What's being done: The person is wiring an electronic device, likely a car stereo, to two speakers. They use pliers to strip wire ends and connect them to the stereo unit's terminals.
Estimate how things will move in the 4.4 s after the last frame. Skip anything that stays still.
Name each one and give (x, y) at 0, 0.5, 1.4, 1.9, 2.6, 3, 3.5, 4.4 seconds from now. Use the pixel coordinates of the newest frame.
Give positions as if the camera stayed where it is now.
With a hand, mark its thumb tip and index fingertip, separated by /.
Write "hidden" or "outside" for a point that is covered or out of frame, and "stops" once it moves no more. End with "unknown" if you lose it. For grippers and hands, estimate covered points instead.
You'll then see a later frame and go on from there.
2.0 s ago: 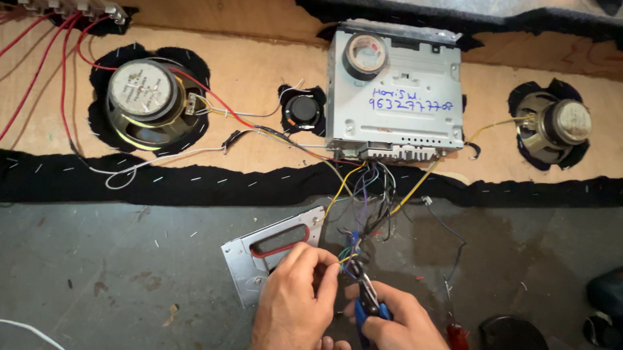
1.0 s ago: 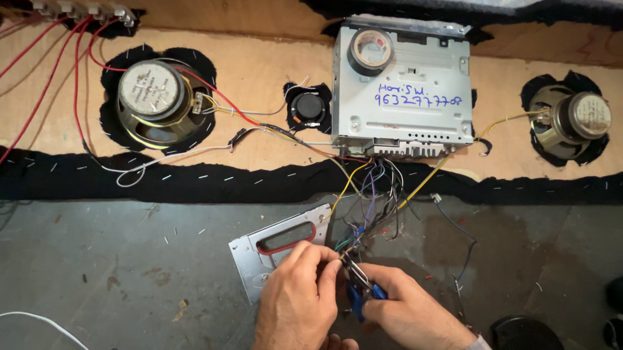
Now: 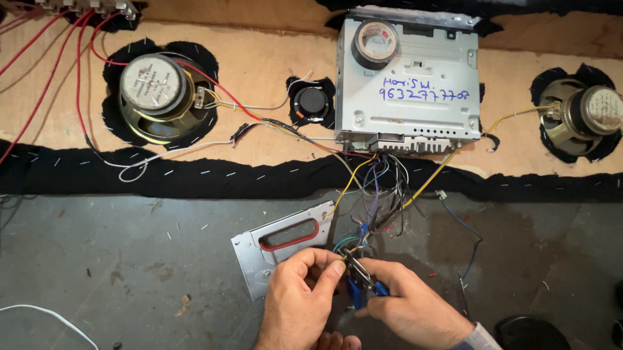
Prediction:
blue-handled cutting pliers: (361, 280) (366, 281) (427, 280) (419, 244) (427, 264) (361, 303) (380, 284) (364, 281)
left hand: (338, 264)/(342, 265) (339, 268)/(341, 269) (333, 266)/(313, 272) (365, 230)/(363, 228) (331, 243)/(327, 241) (330, 257)/(329, 256) (329, 263)/(328, 261) (335, 272)/(334, 267)
right hand: (368, 307)/(338, 278) (378, 305)/(359, 294) (442, 306)/(419, 273) (379, 241)/(399, 238) (395, 265)/(403, 252) (360, 324)/(340, 299) (370, 305)/(357, 258) (374, 309)/(356, 292)

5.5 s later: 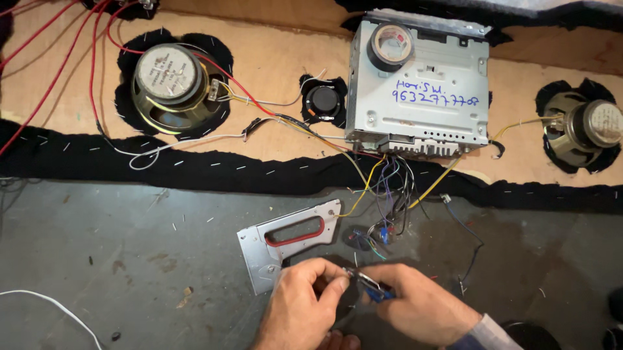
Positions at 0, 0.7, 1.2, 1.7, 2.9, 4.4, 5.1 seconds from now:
blue-handled cutting pliers: (374, 288) (392, 305) (390, 287) (390, 287) (390, 287) hidden (448, 266)
multicolored stereo wiring harness: (391, 212) (391, 212) (389, 210) (389, 208) (397, 197) (392, 194) (403, 184)
left hand: (343, 280)/(340, 277) (177, 247)/(171, 261) (313, 264)/(305, 245) (363, 252)/(367, 228) (395, 186)/(385, 206) (437, 240)/(422, 227) (455, 203)/(452, 215)
right hand: (376, 309)/(353, 289) (411, 323)/(385, 293) (386, 246)/(384, 241) (409, 242)/(402, 233) (437, 244)/(422, 233) (402, 292)/(401, 256) (441, 285)/(443, 251)

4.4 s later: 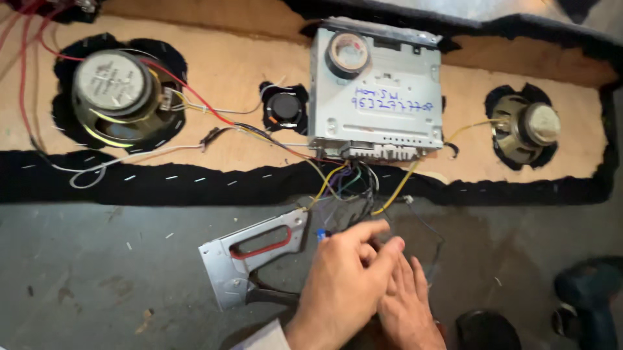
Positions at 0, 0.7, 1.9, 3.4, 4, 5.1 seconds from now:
blue-handled cutting pliers: hidden (415, 266) (424, 237) (397, 290) (411, 301) (435, 287)
multicolored stereo wiring harness: (352, 202) (363, 191) (355, 185) (356, 185) (357, 205) (357, 205)
left hand: (394, 247)/(381, 233) (412, 208)/(410, 220) (407, 207)/(411, 216) (393, 211)/(398, 224) (342, 246)/(344, 251) (305, 221)/(307, 222)
right hand: (370, 295)/(368, 260) (404, 286)/(406, 253) (406, 260)/(412, 221) (374, 299)/(392, 261) (357, 306)/(391, 287) (345, 306)/(348, 298)

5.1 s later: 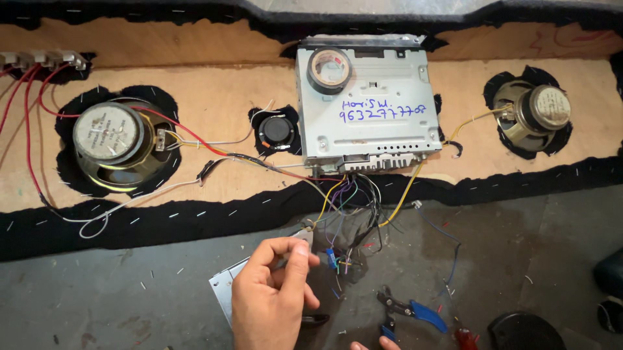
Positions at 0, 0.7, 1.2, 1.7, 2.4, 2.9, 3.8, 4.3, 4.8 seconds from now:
multicolored stereo wiring harness: (350, 226) (351, 224) (355, 224) (362, 221) (371, 221) (367, 220) (332, 225) stops
yellow and white speaker wire pair: (312, 186) (312, 186) (312, 186) (312, 186) (316, 191) (274, 205) (270, 201) (276, 212) (268, 214)
left hand: (302, 247)/(307, 247) (332, 241)/(326, 224) (316, 229)/(316, 224) (299, 221)/(311, 226) (315, 231)/(336, 215) (262, 218)/(258, 211) (284, 258)/(275, 248) (293, 282)/(290, 279) (289, 277)/(283, 274)
right hand: (363, 324)/(364, 316) (340, 288)/(360, 260) (347, 293)/(370, 276) (392, 279)/(411, 263) (394, 272)/(414, 252) (394, 276)/(415, 257) (295, 242)/(302, 232) (325, 255)/(319, 283) (330, 266)/(329, 245)

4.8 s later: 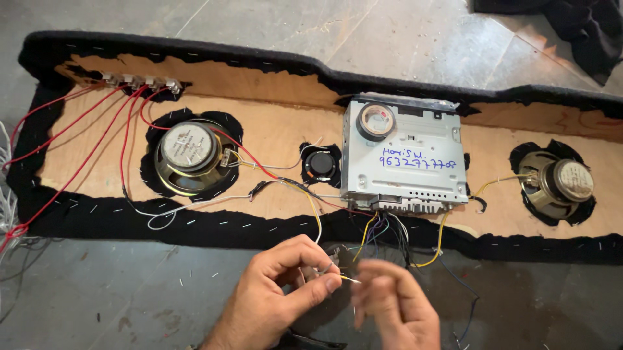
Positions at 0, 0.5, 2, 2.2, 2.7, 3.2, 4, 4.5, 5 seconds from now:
left hand: (336, 285)/(330, 283) (326, 285)/(330, 278) (335, 287)/(334, 280) (334, 288)/(332, 283) (332, 289)/(331, 282) (334, 297)/(336, 294) (338, 301)/(338, 291) (336, 306)/(336, 297) (337, 301)/(340, 292)
right hand: (363, 287)/(363, 269) (343, 286)/(339, 275) (358, 292)/(356, 275) (352, 279)/(348, 283) (387, 275)/(359, 314) (349, 312)/(346, 257) (363, 274)/(374, 300) (348, 295)/(364, 300) (353, 298)/(364, 287)

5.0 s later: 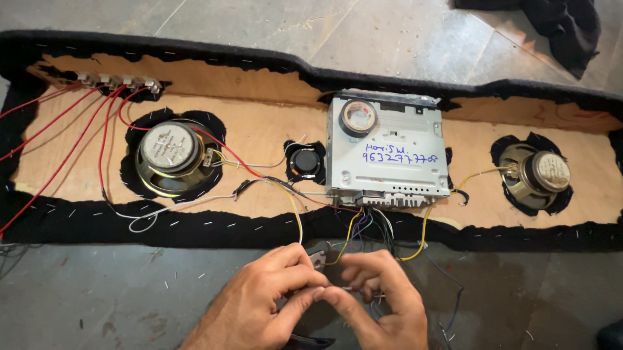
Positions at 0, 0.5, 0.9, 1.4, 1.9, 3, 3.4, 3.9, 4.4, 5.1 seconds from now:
yellow and white speaker wire pair: (300, 229) (302, 230) (303, 229) (311, 234) (306, 231) (318, 227) (322, 224) stops
left hand: (317, 297)/(320, 288) (324, 299)/(322, 290) (318, 297)/(320, 286) (321, 302)/(329, 289) (312, 298)/(319, 285) (337, 278)/(334, 266) (355, 253)/(346, 261) (342, 252)/(347, 263) (329, 236)/(330, 256) (347, 244)/(348, 255)
right hand: (334, 294)/(346, 282) (341, 283)/(357, 303) (328, 292)/(340, 289) (337, 286)/(353, 296) (329, 295)/(348, 282) (383, 263)/(372, 265) (368, 266)/(356, 270) (357, 282)/(349, 279) (359, 284)/(360, 283) (350, 297)/(353, 299)

